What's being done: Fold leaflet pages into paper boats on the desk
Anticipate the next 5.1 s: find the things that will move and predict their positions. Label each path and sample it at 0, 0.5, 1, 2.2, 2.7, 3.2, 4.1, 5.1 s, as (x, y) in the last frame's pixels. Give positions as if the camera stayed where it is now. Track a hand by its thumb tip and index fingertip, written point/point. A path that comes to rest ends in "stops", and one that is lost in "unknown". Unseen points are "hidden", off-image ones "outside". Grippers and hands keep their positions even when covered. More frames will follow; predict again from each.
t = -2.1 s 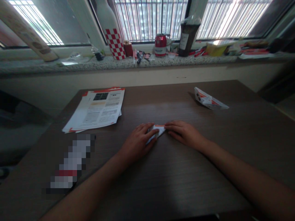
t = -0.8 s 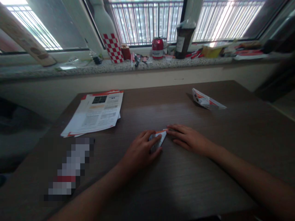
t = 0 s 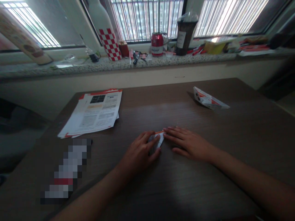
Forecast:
left hand: (158, 148)/(162, 137) (159, 149)/(161, 137) (158, 149)/(161, 137) (158, 150)/(161, 138) (158, 150)/(161, 137) (157, 151)/(162, 139) (158, 154)/(165, 139) (159, 147)/(162, 143)
right hand: (173, 150)/(163, 135) (172, 151)/(162, 135) (172, 151)/(162, 135) (173, 147)/(164, 134) (173, 149)/(163, 137) (171, 147)/(162, 136) (172, 145)/(164, 132) (172, 140)/(167, 134)

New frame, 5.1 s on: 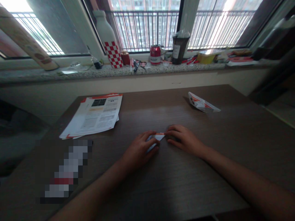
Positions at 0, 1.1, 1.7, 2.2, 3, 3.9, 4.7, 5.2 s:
folded leaflet paper boat: (155, 140) (154, 145) (153, 146) (153, 146) (153, 145) (157, 145) (160, 149) (161, 149)
left hand: (156, 147)/(159, 144) (155, 145)/(157, 137) (155, 140)/(154, 137) (154, 140)/(155, 137) (154, 139)/(154, 136) (157, 140)/(155, 139) (159, 143)/(158, 142) (158, 142)/(157, 142)
right hand: (169, 141)/(164, 136) (167, 143)/(166, 139) (168, 144)/(165, 139) (168, 143)/(165, 139) (169, 137)/(166, 136) (168, 138)/(168, 140) (168, 138)/(172, 142) (168, 137)/(169, 139)

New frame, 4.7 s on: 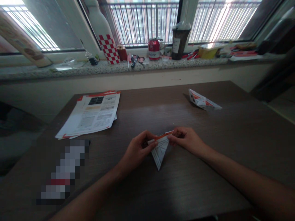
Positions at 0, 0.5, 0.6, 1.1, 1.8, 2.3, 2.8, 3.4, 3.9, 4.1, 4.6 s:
folded leaflet paper boat: (159, 149) (160, 148) (160, 147) (161, 146) (162, 147) (162, 147) (163, 146) (161, 142) (161, 147) (161, 151) (162, 150)
left hand: (158, 142)/(157, 142) (157, 141)/(157, 141) (156, 141)/(156, 140) (157, 141)/(156, 140) (157, 142)/(158, 139) (157, 142)/(157, 139) (157, 142)/(157, 141) (155, 140)/(154, 140) (151, 135)/(153, 134) stops
right hand: (167, 137)/(171, 141) (168, 136)/(168, 138) (167, 136)/(166, 138) (166, 139)/(167, 142) (166, 139)/(166, 142) (166, 140)/(167, 145) (167, 140)/(167, 143) (166, 140)/(167, 145) (166, 146)/(165, 150) (165, 148)/(164, 152) (166, 146)/(164, 149)

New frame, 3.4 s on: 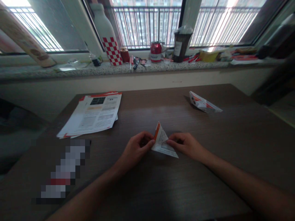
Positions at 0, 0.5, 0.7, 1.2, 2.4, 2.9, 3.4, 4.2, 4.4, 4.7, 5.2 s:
folded leaflet paper boat: (162, 144) (161, 149) (161, 152) (163, 151) (161, 149) (161, 146) (160, 142) (160, 140) (160, 141) (161, 140) (161, 135)
left hand: (155, 141)/(155, 141) (151, 136)/(154, 135) (153, 138)/(155, 134) (153, 138)/(155, 134) (156, 144)/(157, 146) (154, 140)/(155, 142) (150, 137)/(150, 141) (147, 134)/(147, 138) (147, 135)/(148, 138) (147, 135)/(148, 138) (149, 136)/(145, 124)
right hand: (167, 142)/(167, 147) (166, 148)/(166, 151) (165, 150)/(164, 153) (166, 148)/(164, 151) (167, 144)/(168, 148) (171, 141)/(172, 147) (173, 138)/(170, 142) (174, 137)/(172, 141) (174, 138)/(170, 139) (173, 138)/(170, 138) (173, 136)/(170, 136)

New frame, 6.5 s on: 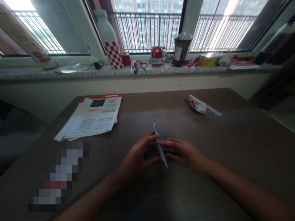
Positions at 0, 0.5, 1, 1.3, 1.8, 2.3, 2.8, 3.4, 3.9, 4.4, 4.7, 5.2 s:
folded leaflet paper boat: (160, 146) (160, 144) (160, 149) (162, 146) (161, 144) (162, 151) (161, 150) (161, 151) (162, 152) stops
left hand: (159, 158)/(160, 138) (159, 159)/(158, 139) (156, 157)/(156, 147) (153, 155)/(154, 153) (154, 153)/(157, 135) (153, 155)/(164, 153) (151, 160)/(165, 157) (153, 171)/(165, 164) (153, 177)/(167, 166) (154, 178)/(168, 166) (154, 177)/(167, 167) (155, 179)/(168, 171)
right hand: (166, 158)/(158, 144) (169, 154)/(162, 143) (168, 154)/(162, 147) (169, 153)/(168, 149) (169, 151)/(168, 140) (170, 152)/(159, 145) (173, 153)/(160, 145) (169, 155)/(160, 147) (169, 157)/(159, 142) (168, 157)/(159, 142) (168, 156)/(160, 137) (168, 155)/(161, 138)

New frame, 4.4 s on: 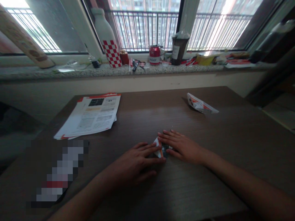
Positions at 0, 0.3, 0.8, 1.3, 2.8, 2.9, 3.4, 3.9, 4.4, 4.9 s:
folded leaflet paper boat: (161, 149) (163, 147) (163, 148) (162, 147) (162, 154) stops
left hand: (153, 173)/(167, 162) (153, 172)/(166, 163) (155, 174)/(166, 166) (154, 174)/(166, 166) (159, 145)/(157, 149) (159, 146)/(157, 149) (159, 144)/(159, 149) (160, 146)/(159, 149) (159, 145)/(156, 150) (158, 143)/(157, 147)
right hand: (167, 153)/(158, 139) (167, 153)/(159, 135) (166, 151)/(160, 135) (166, 151)/(160, 137) (163, 144)/(162, 146) (163, 144)/(162, 147) (163, 144)/(162, 146) (163, 145)/(162, 146) (164, 144)/(163, 147) (165, 142)/(164, 144)

